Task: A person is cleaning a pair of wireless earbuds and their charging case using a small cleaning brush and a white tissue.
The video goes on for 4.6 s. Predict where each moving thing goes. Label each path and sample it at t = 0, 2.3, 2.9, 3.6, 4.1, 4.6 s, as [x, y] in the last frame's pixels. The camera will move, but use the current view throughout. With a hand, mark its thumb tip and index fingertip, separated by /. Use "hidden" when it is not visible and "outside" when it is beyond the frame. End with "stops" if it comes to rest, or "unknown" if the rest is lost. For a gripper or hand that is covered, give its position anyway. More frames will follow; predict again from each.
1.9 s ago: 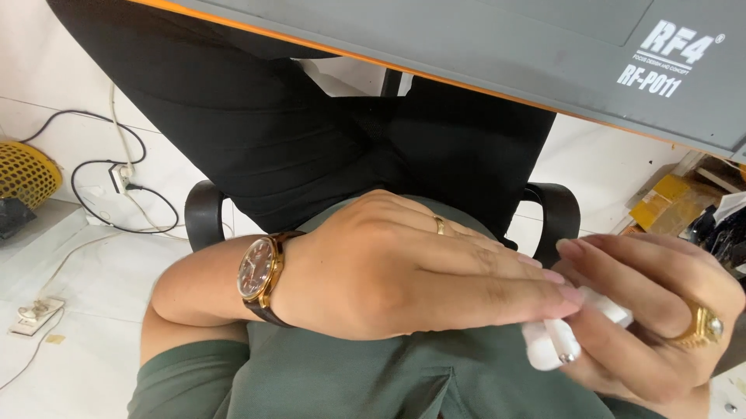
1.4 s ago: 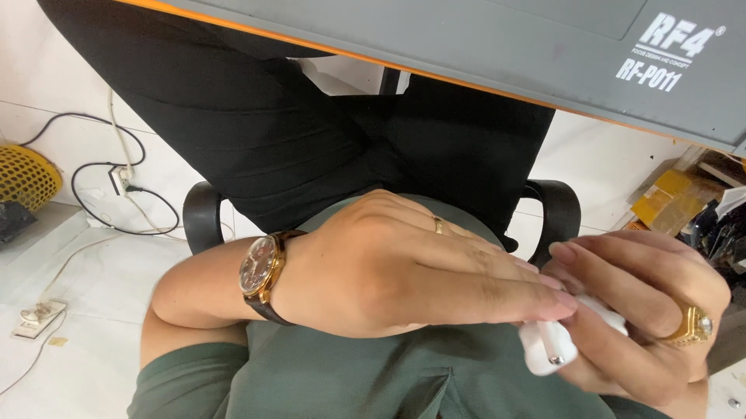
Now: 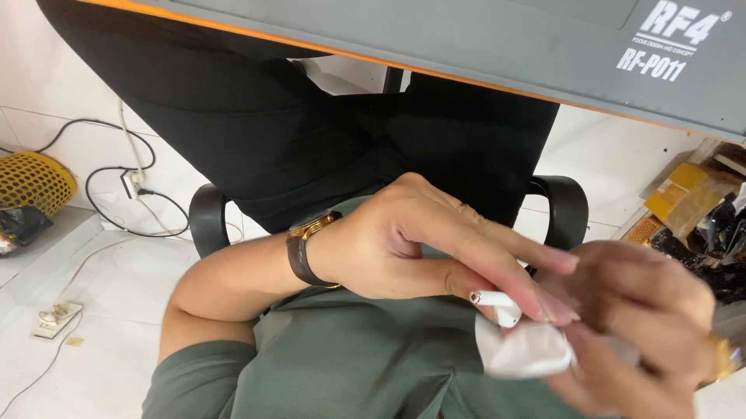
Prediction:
white wireless earbud: [499, 305] [455, 119] [624, 137] [465, 176] [442, 190] [443, 172]
white tissue: [530, 349] outside outside hidden hidden hidden
small red cleaning brush: hidden hidden hidden [536, 206] [495, 210] [552, 232]
left hand: [505, 291]/[533, 303] [475, 138]/[453, 97] [638, 144]/[683, 105] [470, 169]/[486, 154] [448, 181]/[463, 166] [424, 153]/[453, 148]
right hand: [526, 319]/[570, 319] outside unknown

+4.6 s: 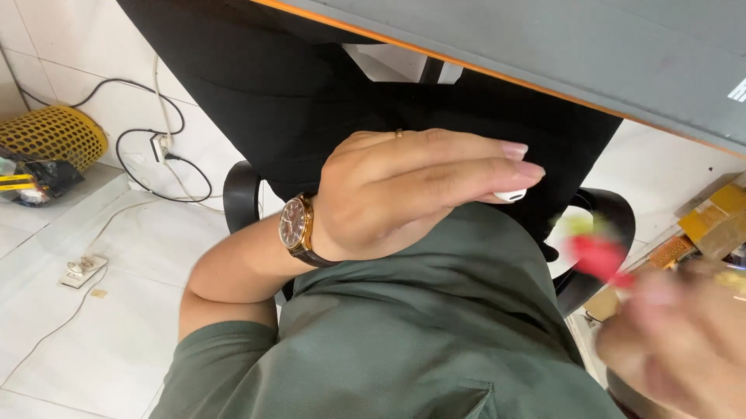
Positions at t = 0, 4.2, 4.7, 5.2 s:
white wireless earbud: [508, 194] hidden [587, 192] [592, 235]
small red cleaning brush: [597, 256] hidden outside [497, 256]

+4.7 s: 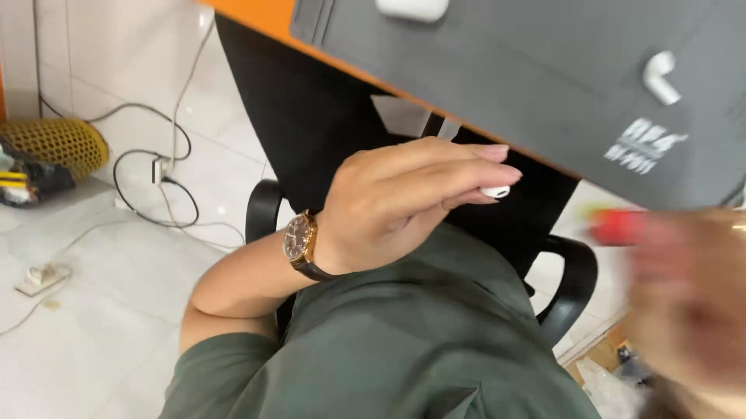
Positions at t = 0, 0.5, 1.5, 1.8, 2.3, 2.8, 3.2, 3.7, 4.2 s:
white wireless earbud: [494, 191] [504, 226] [484, 203] [488, 195] [486, 198] [491, 189] [494, 192] [484, 206] [509, 191]
small red cleaning brush: [618, 227] [453, 268] [592, 221] [513, 220] [552, 237] [563, 215] [514, 219] [569, 253] [545, 190]
left hand: [485, 182]/[507, 176] [496, 213]/[517, 217] [487, 211]/[503, 202] [490, 202]/[503, 191] [491, 211]/[502, 191] [489, 195]/[502, 183] [490, 196]/[505, 187] [483, 204]/[495, 207] [499, 194]/[516, 192]
right hand: [608, 246]/[586, 237] [489, 284]/[481, 282] [600, 252]/[607, 229] [542, 260]/[541, 231] [561, 286]/[559, 240] [558, 243]/[564, 222] [547, 252]/[539, 235] [582, 257]/[567, 261] [570, 224]/[556, 207]

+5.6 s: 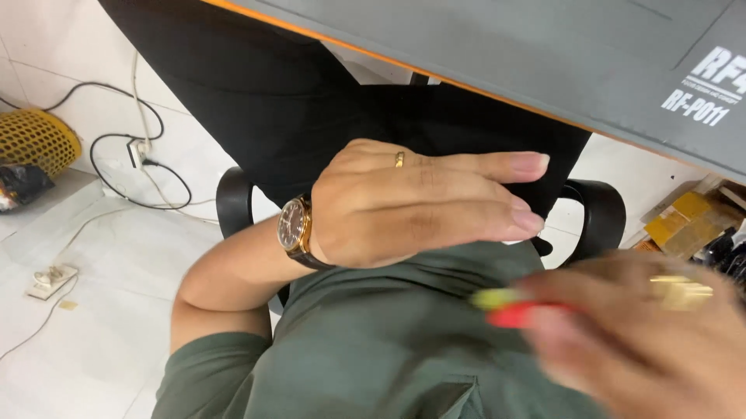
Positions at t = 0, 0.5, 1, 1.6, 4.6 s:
white wireless earbud: [513, 241] [488, 119] [465, 9] stops
white wireless earbud: hidden [745, 4] [635, 151] [623, 191] [547, 20]
small red cleaning brush: [516, 313] [613, 299] [730, 281] outside hidden
left hand: [476, 209]/[522, 217] [498, 157]/[542, 152] [642, 168]/[672, 49] [617, 203]/[657, 153] [161, 32]/outside
right hand: [568, 355]/[543, 338] [744, 58]/[735, 41] [666, 180]/[706, 161] [659, 250]/[672, 218] unknown

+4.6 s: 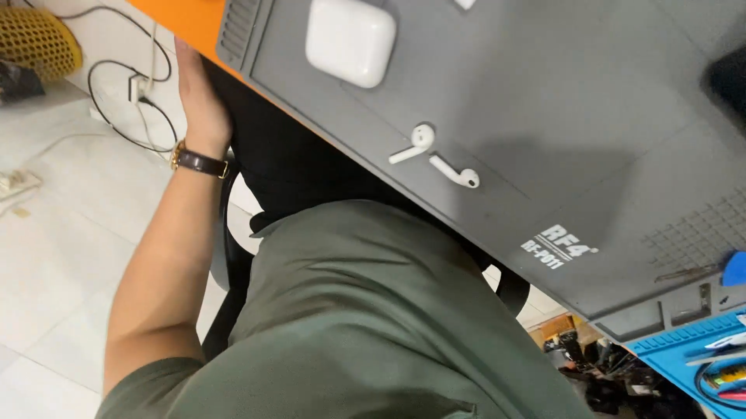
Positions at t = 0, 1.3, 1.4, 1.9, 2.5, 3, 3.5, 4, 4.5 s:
white wireless earbud: [415, 142] [427, 134] [415, 148] [387, 289] [375, 291] [365, 293] [359, 301] [351, 309] [363, 317]
white tissue: hidden hidden hidden [397, 281] [394, 263] [417, 259] [387, 270] [395, 276] [369, 319]
left hand: [188, 42]/[199, 5] [391, 146]/[394, 153] [380, 163]/[373, 167] [356, 284]/[365, 283] [356, 274]/[366, 275] [345, 306]/[346, 293] [333, 302]/[349, 286] [324, 321]/[334, 309] [326, 308]/[338, 305]

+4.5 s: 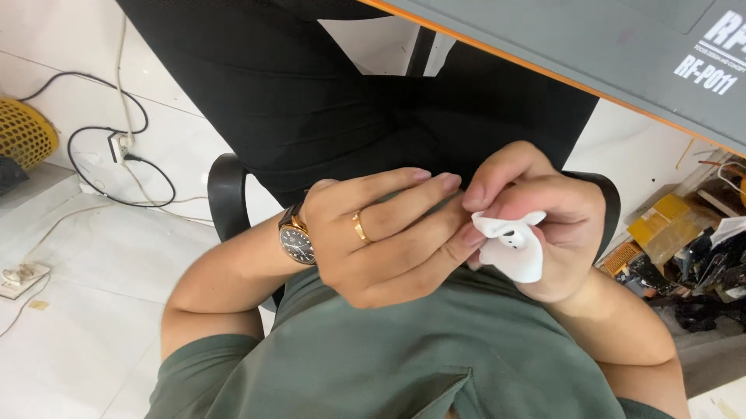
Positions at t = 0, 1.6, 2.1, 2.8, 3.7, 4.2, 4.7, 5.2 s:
white wireless earbud: [509, 239] hidden outside stops
white wireless earbud: hidden outside [567, 226] [516, 233] [508, 227] [517, 225] [528, 223] [539, 222]
white tissue: [511, 244] [672, 161] [563, 166] [541, 232] [535, 177] [552, 193] [569, 220] [578, 204]
left hand: [460, 233]/[474, 225] outside [608, 200]/[640, 179] [523, 239]/[549, 202] [519, 179]/[552, 204] [535, 206]/[491, 193] [554, 239]/[489, 234] [529, 218]/[474, 216]
right hand: [489, 238]/[490, 220] [719, 168]/[698, 144] [581, 200]/[590, 184] [516, 223]/[522, 213] [561, 188]/[559, 195] [572, 168]/[552, 148] [610, 176]/[556, 210] [647, 216]/[587, 178]

